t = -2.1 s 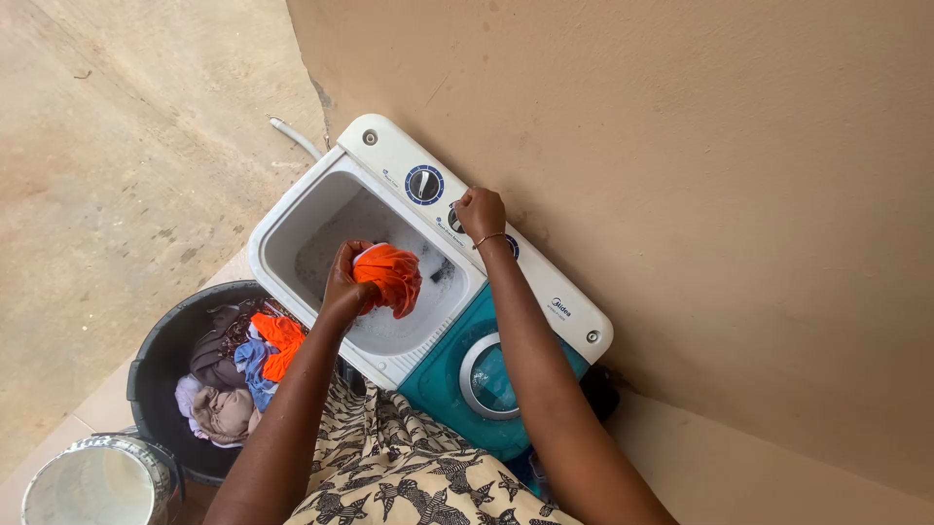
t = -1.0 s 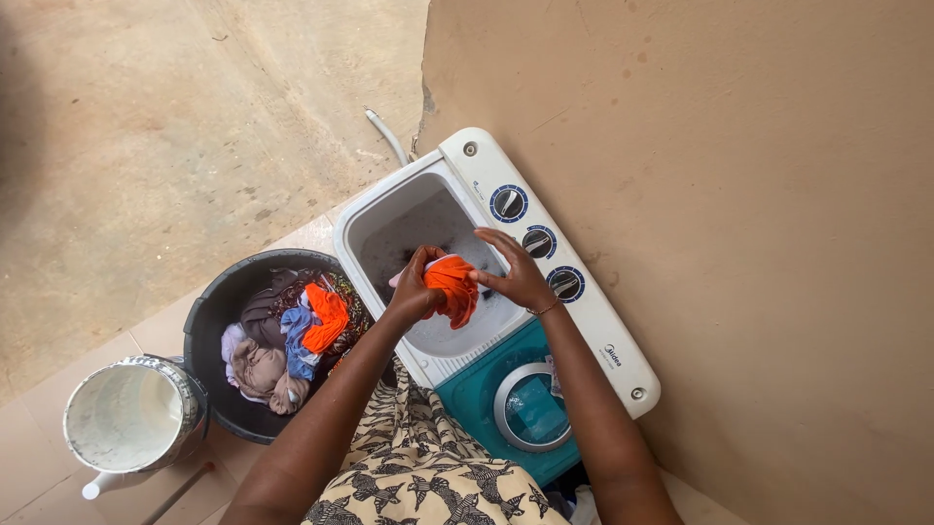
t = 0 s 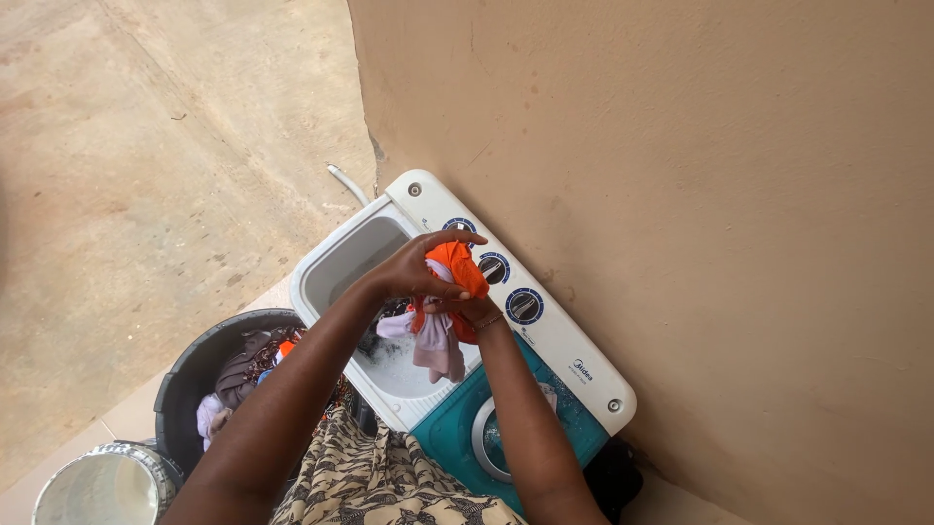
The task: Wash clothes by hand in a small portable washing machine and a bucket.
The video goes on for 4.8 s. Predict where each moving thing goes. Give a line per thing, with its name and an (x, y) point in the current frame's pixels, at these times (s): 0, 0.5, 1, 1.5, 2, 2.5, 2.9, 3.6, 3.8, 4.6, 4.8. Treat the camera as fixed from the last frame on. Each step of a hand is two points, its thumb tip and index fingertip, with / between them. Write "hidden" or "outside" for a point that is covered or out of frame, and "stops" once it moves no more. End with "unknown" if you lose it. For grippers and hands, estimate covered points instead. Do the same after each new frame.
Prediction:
orange and lilac garment: (448, 299) (439, 290) (457, 291) (452, 298) (437, 301) (445, 313) (447, 319) (353, 360) (313, 375) (282, 354) (282, 354)
left hand: (460, 301)/(483, 244) (455, 261)/(450, 247) (402, 261)/(424, 259) (424, 287)/(427, 277) (420, 280)/(430, 284) (423, 285)/(422, 265) (417, 270)/(430, 287) (358, 280)/(358, 292) (351, 280)/(348, 283) (368, 301)/(368, 301) (365, 304)/(366, 305)
right hand: (435, 310)/(437, 251) (410, 282)/(429, 255) (422, 294)/(465, 264) (445, 303)/(457, 275) (448, 313)/(452, 271) (444, 320)/(445, 289) (444, 319)/(445, 298) (333, 363)/(329, 342) (299, 363)/(297, 351) (392, 291)/(392, 280) (376, 285)/(374, 269)

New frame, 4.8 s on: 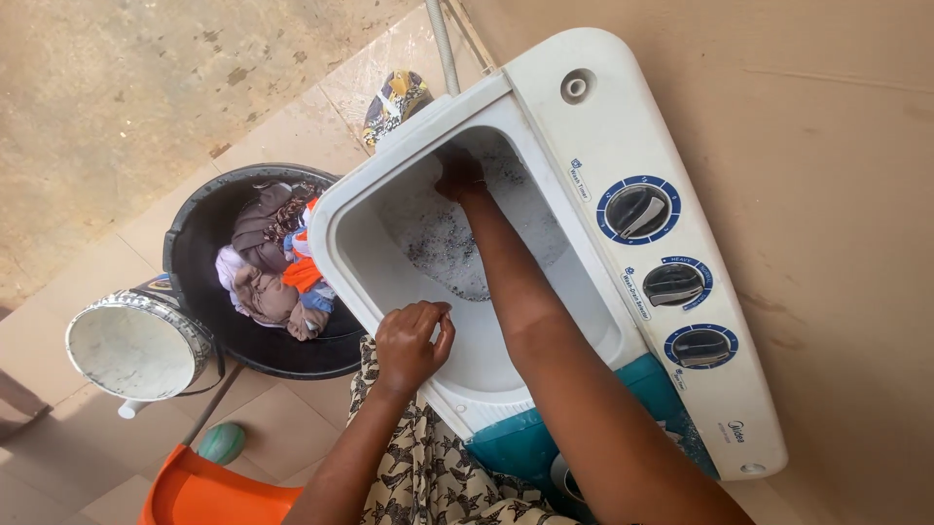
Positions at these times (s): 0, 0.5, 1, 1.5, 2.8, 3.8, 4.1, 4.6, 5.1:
dark grey-purple garment: hidden (476, 292) (483, 351) (466, 334) (455, 333) (448, 331) (463, 345) (488, 349) (536, 393)
lilac-pink underwear: hidden (472, 251) outside (575, 465) (584, 476) (548, 521) hidden hidden hidden
wash/drain selector knob: (674, 284) (674, 284) (674, 284) (674, 284) (674, 284) (654, 238) (650, 232) (664, 232) (664, 232)
wash timer knob: (638, 210) (638, 210) (638, 210) (627, 174) (569, 158) (619, 168) stops
left hand: (442, 313)/(444, 315) (457, 314)/(459, 304) (505, 368)/(495, 317) (482, 360)/(468, 320) (479, 358)/(462, 318) (474, 358)/(454, 316) (485, 368)/(464, 326) (502, 388)/(485, 333) (523, 494)/(516, 399)
right hand: (439, 178)/(435, 151) (479, 300)/(482, 281) (492, 399)/(515, 326) (597, 196)/(625, 186) (559, 153)/(568, 160) (627, 246)/(653, 229) (624, 234)/(647, 221) (568, 321)/(590, 269) (548, 405)/(583, 343)

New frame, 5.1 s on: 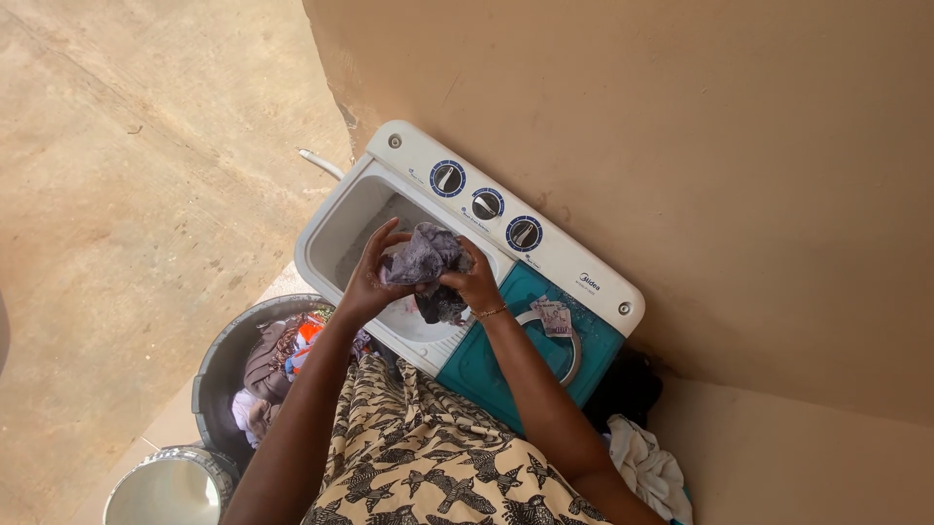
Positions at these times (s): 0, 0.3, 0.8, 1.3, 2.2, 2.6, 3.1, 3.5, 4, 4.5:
dark grey-purple garment: (428, 260) (427, 225) (426, 222) (446, 247) (457, 274) (444, 264) (354, 333) (364, 369) stops
lilac-pink underwear: hidden (443, 318) (403, 314) (403, 314) (403, 314) (403, 314) (403, 314) (401, 220) (333, 152) (363, 284)
left hand: (423, 288)/(397, 218) (427, 272)/(416, 238) (398, 244)/(387, 206) (430, 264)/(430, 246) (471, 289)/(479, 266) (451, 249)/(444, 262) (367, 272)/(358, 283) (332, 314)/(329, 307) (390, 302)/(379, 282) (437, 266)/(432, 250)
right hand: (441, 273)/(449, 236) (431, 248)/(441, 228) (445, 219)/(444, 202) (483, 229)/(487, 233) (428, 306)/(422, 302) (418, 302)/(430, 296) (390, 316)/(386, 290) (413, 299)/(405, 295) (431, 244)/(429, 242) (478, 270)/(488, 259)

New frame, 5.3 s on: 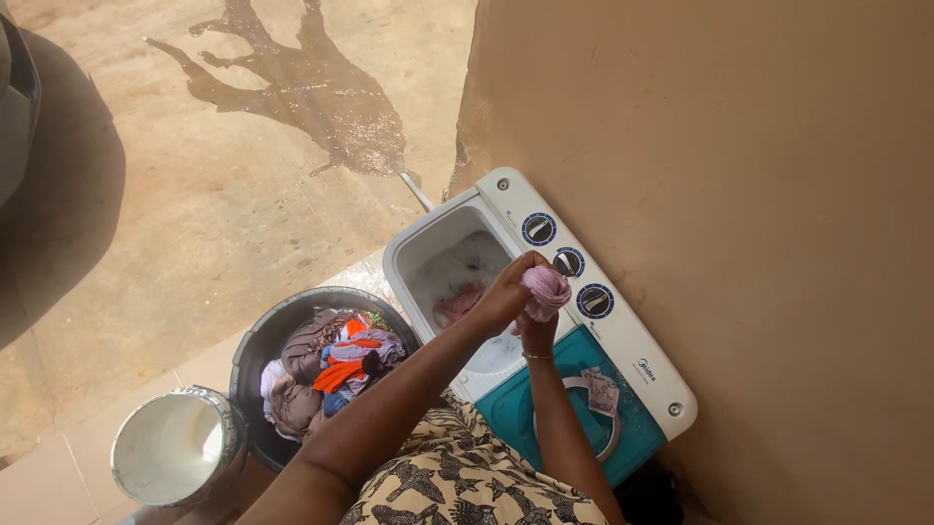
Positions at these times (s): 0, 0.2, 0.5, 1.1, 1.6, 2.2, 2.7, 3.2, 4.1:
lilac-pink underwear: (544, 289) (518, 275) (526, 295) (520, 310) (535, 347) (524, 333) (527, 324) (521, 328) (508, 350)
left hand: (537, 296)/(548, 273) (501, 257)/(504, 250) (501, 286)/(514, 291) (507, 294)/(513, 276) (540, 348)/(546, 317) (540, 326)/(570, 295) (549, 330)/(557, 301) (560, 325)/(535, 297) (545, 331)/(546, 320)
right hand: (513, 301)/(533, 282) (522, 297)/(542, 282) (530, 304)/(556, 276) (544, 309)/(538, 293) (567, 317)/(539, 306) (533, 340)/(518, 320) (507, 327)/(506, 313) (521, 320)/(522, 305) (509, 326)/(502, 319)

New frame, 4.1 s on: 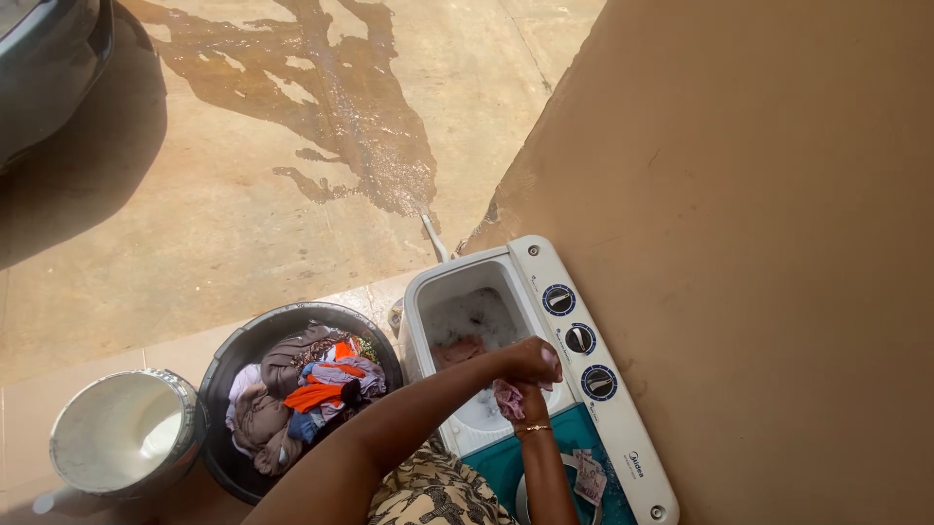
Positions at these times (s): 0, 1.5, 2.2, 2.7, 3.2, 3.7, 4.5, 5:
lilac-pink underwear: (512, 394) hidden (329, 411) stops
left hand: (551, 385)/(553, 375) (464, 339)/(441, 329) (476, 338)/(462, 326) (473, 320)/(462, 306) (491, 318)/(488, 298) (432, 335)/(402, 306) (432, 305)/(413, 274) (515, 329)/(521, 308)
right hand: (510, 371)/(504, 363) (458, 343)/(453, 321) (476, 336)/(469, 320) (492, 327)/(487, 313) (491, 316)/(484, 305) (456, 333)/(448, 310) (474, 309)/(470, 288) (496, 346)/(497, 336)

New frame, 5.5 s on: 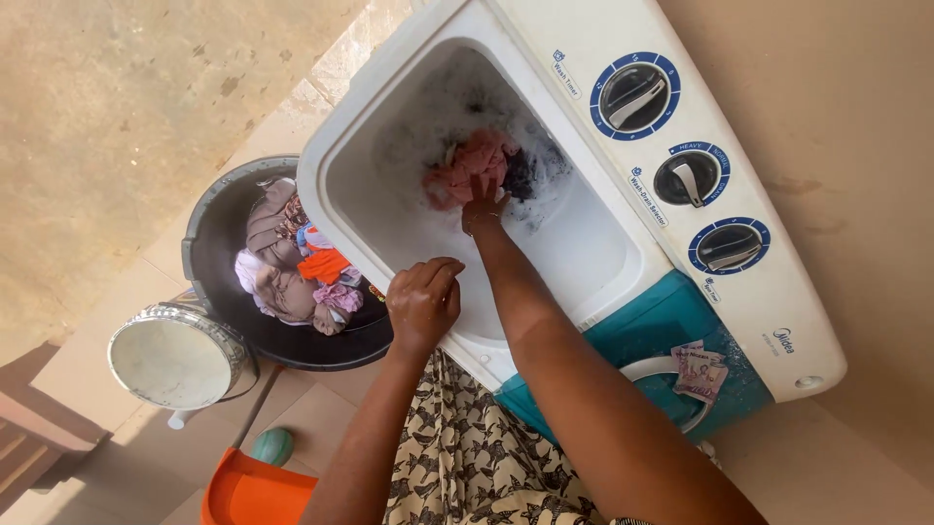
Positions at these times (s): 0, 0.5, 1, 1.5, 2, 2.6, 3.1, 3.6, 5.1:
pale salmon-pink garment: (471, 165) (481, 182) (499, 404) (637, 476) (675, 382) (612, 362) (604, 320) (638, 338) (623, 378)
left hand: (449, 277)/(460, 269) (465, 276)/(461, 264) (534, 355)/(504, 322) (636, 492)/(634, 449) (714, 499)/(679, 403) (666, 503)/(715, 470) (659, 431)/(625, 391) (551, 301)/(602, 286) (607, 464)/(620, 414)
right hand: (475, 225)/(471, 210) (486, 197)/(500, 188) outside (726, 498)/(731, 427) (647, 370)/(622, 288) (565, 310)/(561, 263) (549, 293)/(577, 256) (588, 359)/(636, 309) (582, 363)/(600, 300)

